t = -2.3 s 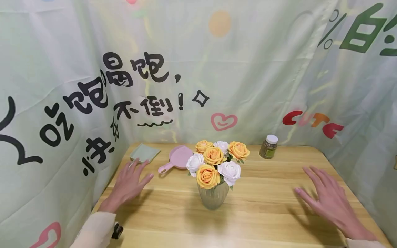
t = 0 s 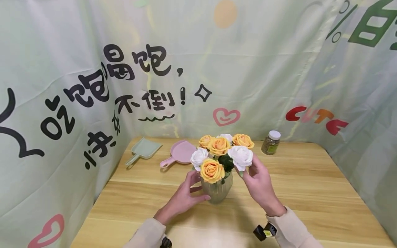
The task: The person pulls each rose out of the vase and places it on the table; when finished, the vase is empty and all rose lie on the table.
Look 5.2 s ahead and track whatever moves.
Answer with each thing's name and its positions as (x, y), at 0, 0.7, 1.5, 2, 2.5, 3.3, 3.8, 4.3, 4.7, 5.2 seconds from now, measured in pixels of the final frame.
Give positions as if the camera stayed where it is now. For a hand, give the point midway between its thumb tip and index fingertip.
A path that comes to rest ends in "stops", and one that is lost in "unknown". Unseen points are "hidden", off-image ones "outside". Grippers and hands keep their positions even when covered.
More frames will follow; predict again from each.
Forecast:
white rose: (240, 157) (270, 141) (349, 99) (361, 117) (346, 157) (330, 172) stops
right hand: (242, 158) (263, 145) (319, 118) (352, 136) (348, 170) (339, 185) (344, 175) (300, 155) (253, 161) (239, 163)

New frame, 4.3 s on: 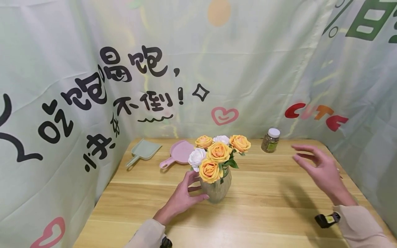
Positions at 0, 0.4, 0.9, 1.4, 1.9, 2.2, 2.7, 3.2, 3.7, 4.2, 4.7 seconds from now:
orange rose: (240, 143) (240, 143) (240, 144) (265, 118) (319, 91) (334, 91) (328, 118) (309, 150) (303, 166) (304, 167) hidden
right hand: (299, 153) (251, 160) (237, 162) (252, 141) (293, 116) (313, 118) (324, 142) (315, 169) (315, 182) (316, 182) (301, 166)

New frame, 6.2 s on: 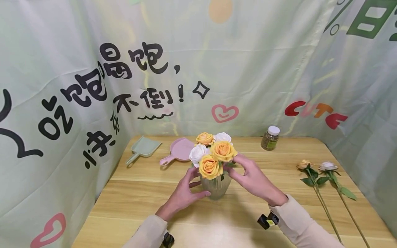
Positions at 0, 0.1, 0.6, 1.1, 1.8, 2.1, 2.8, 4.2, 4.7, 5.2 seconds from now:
orange rose: (223, 151) (227, 144) (264, 114) (326, 88) (293, 140) (287, 158) (284, 163) (276, 165) (282, 163) (282, 163)
right hand: (225, 165) (229, 163) (252, 142) (300, 121) (297, 162) (293, 177) (291, 179) (283, 182) (289, 178) (258, 162)

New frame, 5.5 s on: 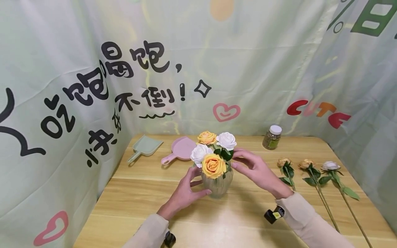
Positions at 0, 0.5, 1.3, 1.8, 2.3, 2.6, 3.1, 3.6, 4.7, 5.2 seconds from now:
white rose: (226, 141) (224, 145) (263, 114) (317, 95) (278, 138) (268, 155) (260, 160) stops
orange rose: (214, 166) (214, 166) (214, 166) (214, 166) (214, 166) (214, 166) (214, 166) (214, 166) (204, 161) (205, 162)
right hand: (235, 163) (227, 159) (249, 131) (297, 113) (278, 153) (270, 169) (266, 173) (268, 163) (218, 178) (214, 171)

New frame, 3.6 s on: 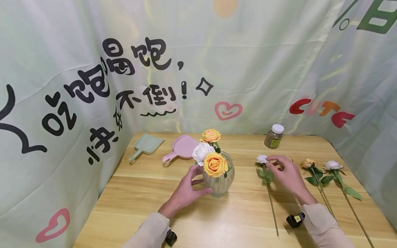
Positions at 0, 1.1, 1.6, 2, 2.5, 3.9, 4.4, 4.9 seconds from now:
orange rose: (211, 136) (211, 136) (211, 136) (211, 136) (211, 136) (259, 100) (305, 83) (269, 122)
orange rose: (215, 165) (205, 160) (207, 160) (228, 146) (212, 161) stops
right hand: (270, 162) (220, 177) (215, 170) (228, 153) (230, 159) (254, 121) (294, 105) (268, 141)

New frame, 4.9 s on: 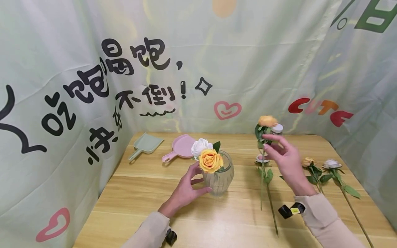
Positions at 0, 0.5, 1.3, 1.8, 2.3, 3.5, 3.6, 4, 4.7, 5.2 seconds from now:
orange rose: (267, 121) (243, 146) (238, 159) stops
white rose: (200, 147) (200, 147) (200, 147) (200, 147) (200, 147) (200, 147) (200, 147) (201, 146) (200, 126) (205, 124)
orange rose: (210, 161) (210, 161) (210, 161) (210, 161) (210, 161) (210, 161) (210, 161) (210, 161) (220, 131) (220, 142)
left hand: (210, 175) (210, 175) (211, 175) (211, 176) (211, 176) (202, 158) (203, 160) (210, 160) (213, 146) (212, 143)
right hand: (267, 140) (249, 163) (245, 173) (244, 174) (246, 172) (227, 167) stops

